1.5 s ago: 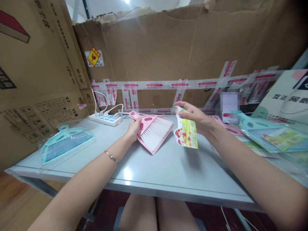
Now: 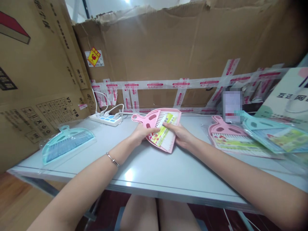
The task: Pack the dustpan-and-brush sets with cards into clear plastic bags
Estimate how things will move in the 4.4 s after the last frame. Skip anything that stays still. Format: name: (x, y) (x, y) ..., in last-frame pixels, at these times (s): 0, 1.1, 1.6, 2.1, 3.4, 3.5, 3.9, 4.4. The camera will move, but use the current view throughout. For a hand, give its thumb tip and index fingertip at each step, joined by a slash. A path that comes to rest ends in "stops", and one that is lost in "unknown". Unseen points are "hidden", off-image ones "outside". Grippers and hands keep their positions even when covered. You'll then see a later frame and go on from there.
pink dustpan-and-brush set: (159, 126) (183, 112) (186, 111) (174, 124) (171, 120) (170, 122) (165, 124) (160, 124)
green and yellow printed card: (163, 131) (188, 117) (191, 116) (183, 127) (174, 125) (174, 126) (168, 129) (162, 128)
clear plastic bag: hidden (140, 119) (158, 130) (144, 117) (155, 105) (155, 106) (160, 110) (156, 114)
left hand: (162, 130)/(159, 124) (134, 120)/(138, 121) (158, 138)/(156, 131) (134, 120)/(137, 121) (140, 111)/(139, 113) (149, 114)/(153, 118) (162, 133)/(161, 126) (150, 128)/(151, 126)
right hand: (161, 123)/(162, 120) (184, 111)/(185, 107) (187, 110)/(189, 106) (176, 121)/(174, 117) (173, 119)/(174, 115) (173, 120)/(174, 116) (174, 120)/(174, 118) (174, 123)/(173, 118)

